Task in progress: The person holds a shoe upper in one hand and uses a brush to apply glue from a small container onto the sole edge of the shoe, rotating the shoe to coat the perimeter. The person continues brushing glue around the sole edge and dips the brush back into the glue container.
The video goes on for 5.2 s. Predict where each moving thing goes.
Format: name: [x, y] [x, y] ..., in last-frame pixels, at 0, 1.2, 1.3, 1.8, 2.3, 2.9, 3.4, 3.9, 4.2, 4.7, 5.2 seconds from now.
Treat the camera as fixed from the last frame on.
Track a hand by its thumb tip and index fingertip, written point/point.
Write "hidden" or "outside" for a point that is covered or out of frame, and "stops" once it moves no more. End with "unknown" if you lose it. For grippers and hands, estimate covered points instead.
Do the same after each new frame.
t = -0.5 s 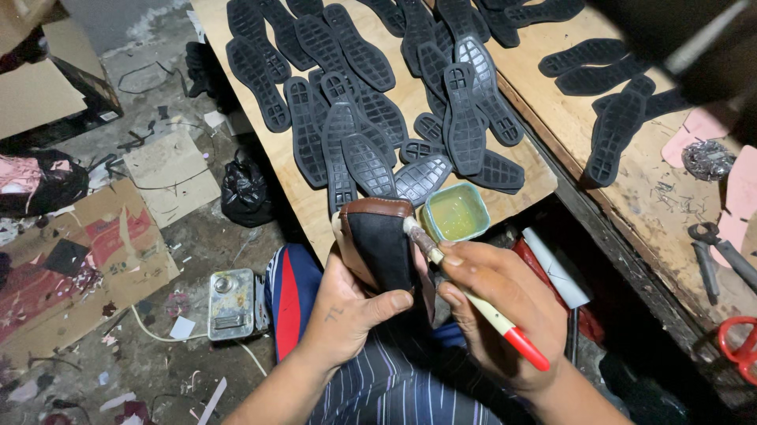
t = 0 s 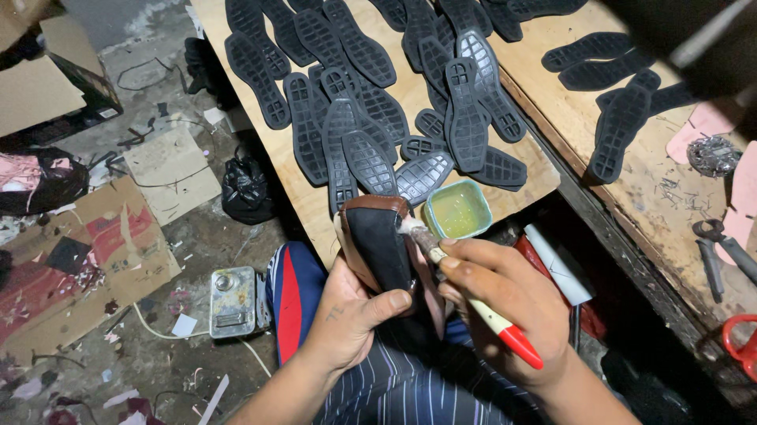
black shoe upper on wooden last: [386, 255] [387, 257] [387, 257] [387, 256] [374, 253] [360, 272] [367, 265] [364, 266] [361, 268] [358, 272] [362, 275]
brush with red-tipped cream handle: [473, 295] [459, 286] [459, 285] [457, 286] [518, 257] [476, 274] [504, 259] [491, 271] [480, 273] [468, 283] [490, 267]
left hand: [405, 296]/[387, 238] [405, 295]/[391, 241] [405, 293]/[392, 241] [402, 289]/[392, 236] [325, 229]/[378, 216] [343, 277]/[351, 207] [355, 301]/[344, 208] [357, 303]/[342, 209] [354, 302]/[340, 210] [351, 297]/[341, 212] [350, 296]/[347, 214]
right hand: [448, 292]/[451, 262] [468, 327]/[443, 257] [462, 323]/[442, 257] [444, 298]/[434, 260] [478, 261]/[485, 236] [443, 266]/[456, 246] [474, 255]/[491, 233] [459, 262]/[476, 242] [447, 266]/[465, 246] [434, 281]/[448, 258] [454, 259]/[472, 239]

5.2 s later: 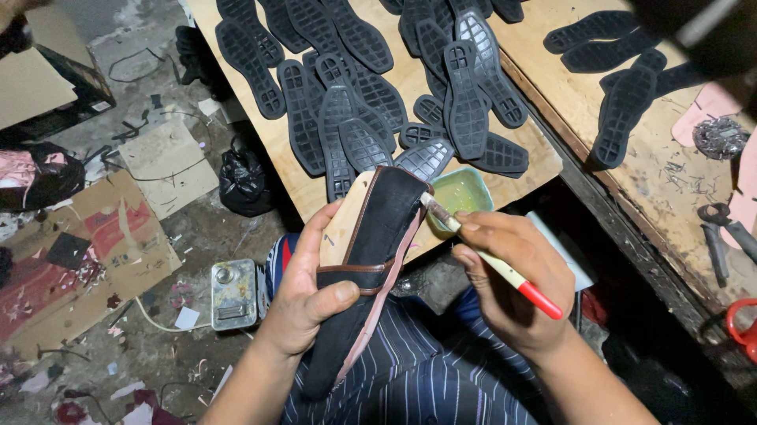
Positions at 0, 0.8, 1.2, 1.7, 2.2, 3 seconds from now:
black shoe upper on wooden last: [362, 267] [361, 267] [360, 267] [374, 262] [394, 183] [379, 208]
brush with red-tipped cream handle: [491, 256] [461, 282] [468, 280] [486, 239] [455, 287] [529, 159]
left hand: [350, 288]/[346, 205] [352, 279]/[342, 204] [355, 281]/[343, 203] [351, 241]/[367, 197] [378, 133]/[419, 129] [356, 159]/[413, 171]
right hand: [455, 249]/[472, 229] [428, 280]/[439, 259] [441, 291]/[442, 270] [458, 244]/[460, 229] [431, 276]/[431, 261] [515, 153]/[532, 133]

